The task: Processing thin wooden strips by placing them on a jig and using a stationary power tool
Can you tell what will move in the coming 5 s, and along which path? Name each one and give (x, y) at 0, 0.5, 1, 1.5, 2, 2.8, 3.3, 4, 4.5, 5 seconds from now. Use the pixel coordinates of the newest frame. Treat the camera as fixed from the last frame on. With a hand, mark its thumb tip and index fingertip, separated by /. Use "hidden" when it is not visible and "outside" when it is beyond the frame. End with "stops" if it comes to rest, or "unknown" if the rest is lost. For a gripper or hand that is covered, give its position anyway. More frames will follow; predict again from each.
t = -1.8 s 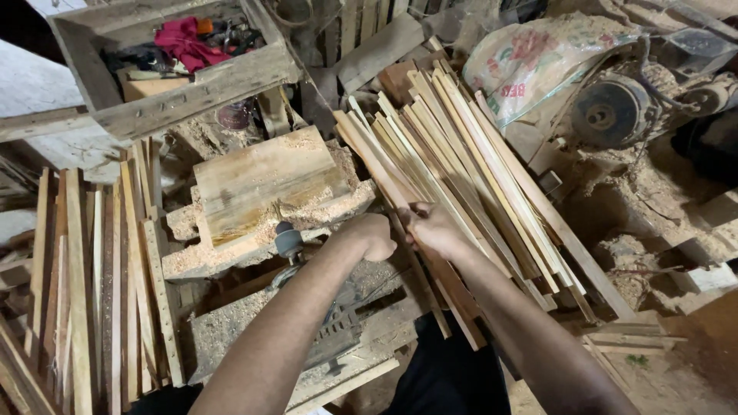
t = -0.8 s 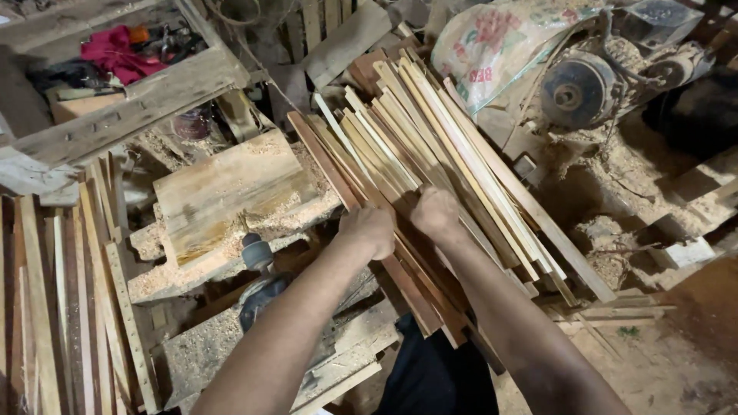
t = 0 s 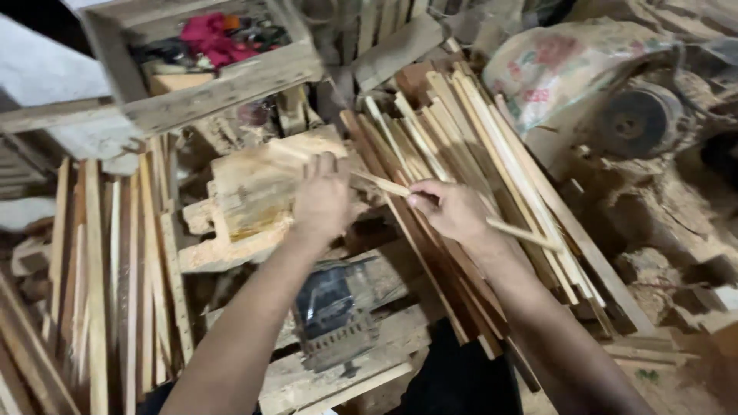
thin tan wooden strip: (413, 196) (321, 181) (326, 181) (340, 176) (354, 168) (365, 165) (367, 164) (368, 166) (361, 164) (362, 168)
left hand: (358, 208)/(342, 173) (243, 218)/(239, 213) (253, 210)/(249, 205) (259, 209)/(258, 201) (276, 208)/(274, 200) stops
right hand: (414, 200)/(411, 189) (326, 186)/(321, 178) (318, 184)/(313, 178) (322, 182)/(318, 179) (312, 194)/(310, 182) (302, 194)/(306, 185) stops

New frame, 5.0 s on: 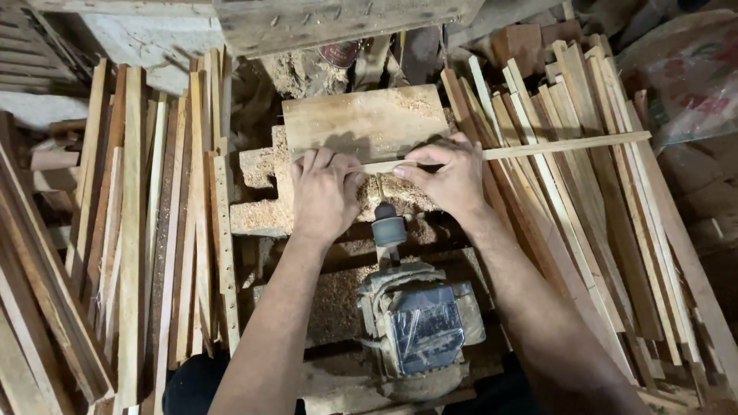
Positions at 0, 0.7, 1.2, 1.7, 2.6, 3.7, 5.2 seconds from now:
thin tan wooden strip: (479, 156) (477, 155) (467, 157) (467, 158) (436, 158) (405, 163) (386, 167)
left hand: (358, 180)/(354, 172) (358, 181)/(355, 176) (354, 178)/(353, 171) (355, 182)/(352, 174) (331, 179)/(325, 169) (360, 179)/(356, 170) (354, 181)/(351, 173)
right hand: (396, 171)/(408, 161) (395, 172)/(407, 162) (391, 172)/(402, 162) (390, 172)/(403, 164) (417, 166)/(429, 152) (396, 170)/(407, 160) (394, 172)/(405, 162)

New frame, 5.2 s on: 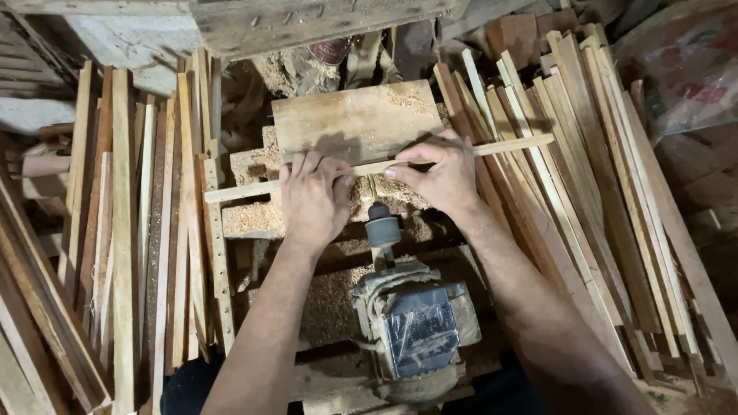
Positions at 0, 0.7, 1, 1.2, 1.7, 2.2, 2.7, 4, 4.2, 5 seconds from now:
thin tan wooden strip: (379, 167) (361, 170) (363, 168) (362, 171) (346, 170) (344, 173) (330, 172) (327, 179) (325, 176) (307, 180)
left hand: (347, 182)/(343, 174) (346, 180)/(342, 173) (345, 180)/(344, 175) (346, 184)/(344, 177) (342, 182)/(341, 170) (344, 183)/(340, 174) (327, 181)/(324, 172) (344, 184)/(344, 178) stops

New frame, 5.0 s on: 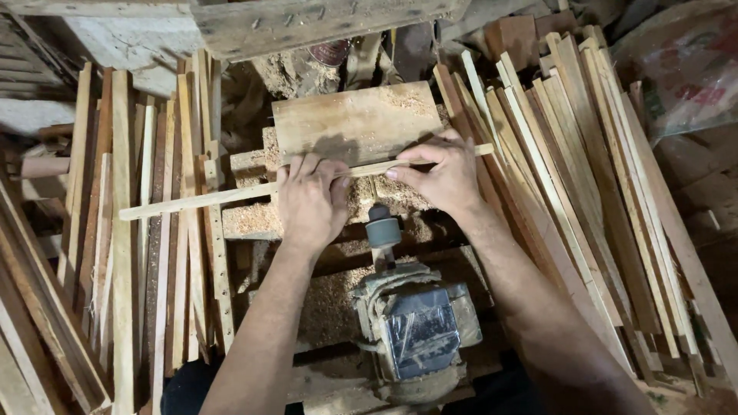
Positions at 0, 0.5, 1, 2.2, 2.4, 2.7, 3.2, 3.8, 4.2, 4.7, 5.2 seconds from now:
thin tan wooden strip: (308, 181) (283, 177) (225, 195) (214, 198) (204, 197) (200, 202) (201, 201) (185, 203) (184, 204) (184, 207) (182, 278)
left hand: (344, 183)/(343, 177) (317, 178)/(316, 171) (350, 181)/(349, 171) (346, 176)/(347, 169) (349, 180)/(349, 170) (347, 181)/(347, 175) (348, 183)/(347, 178) (348, 181)/(348, 173) (348, 183)/(348, 175) (345, 177)/(332, 173) (198, 267)/(205, 263)
right hand: (389, 174)/(400, 161) (407, 159)/(416, 147) (384, 174)/(390, 160) (388, 173)/(393, 156) (383, 173)/(385, 161) (383, 172)/(384, 161) (383, 180)/(388, 164) (380, 174)/(381, 162) (381, 176)/(382, 164) (376, 170)/(376, 156) (303, 248)/(310, 234)

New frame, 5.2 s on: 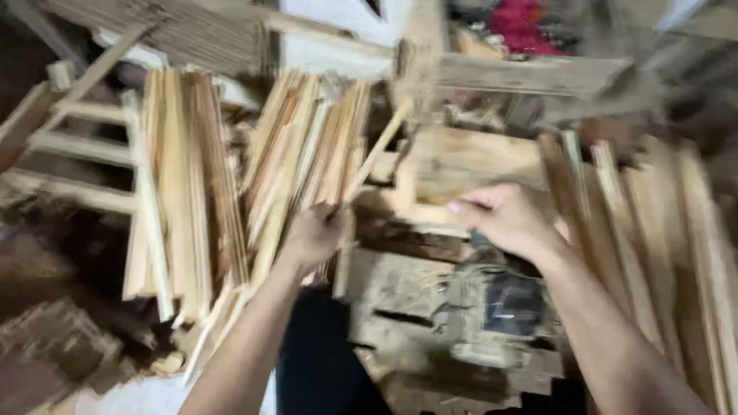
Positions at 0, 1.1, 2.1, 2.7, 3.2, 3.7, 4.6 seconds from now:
thin tan wooden strip: (327, 219) (218, 205) hidden hidden hidden hidden hidden
light brown wooden strip: hidden hidden hidden (635, 319) (663, 262) (566, 215) (511, 200)
reddish-brown wooden strip: (574, 242) hidden (572, 265) (560, 266) (568, 260) stops
left hand: (343, 214)/(343, 216) (223, 211)/(226, 211) (636, 279)/(622, 255) (652, 308)/(629, 289) (643, 257)/(617, 235) (467, 157)/(457, 163) (429, 159)/(428, 168)
right hand: (451, 210)/(452, 206) (231, 210)/(221, 204) (611, 259)/(612, 253) (641, 291)/(633, 290) (648, 252)/(651, 243) (561, 218)/(557, 207) (533, 214)/(529, 208)

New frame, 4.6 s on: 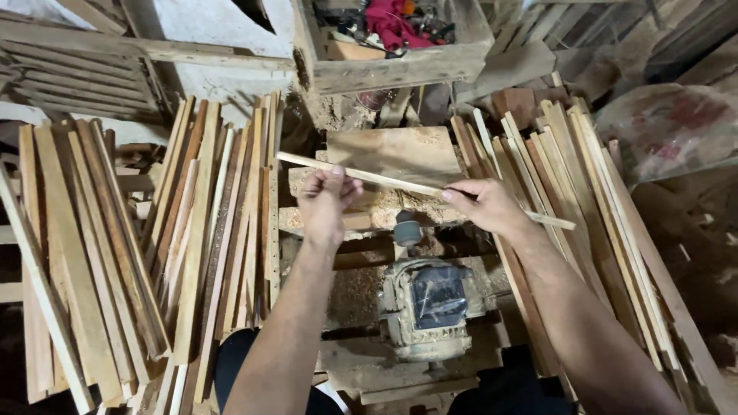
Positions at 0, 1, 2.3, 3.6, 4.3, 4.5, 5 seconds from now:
whitish wooden strip: hidden hidden (544, 267) (446, 184) (468, 178) (473, 177) (486, 177)
left hand: (335, 168)/(337, 176) (333, 175)/(330, 168) (562, 270)/(549, 264) (362, 198)/(359, 189) (366, 195)/(366, 188) (375, 192)/(373, 186) (386, 191)/(386, 183)
right hand: (449, 198)/(445, 193) (469, 213)/(472, 195) (529, 253)/(536, 259) (436, 191)/(435, 181) (427, 188)/(427, 179) (411, 190)/(414, 179) (410, 187)/(419, 179)

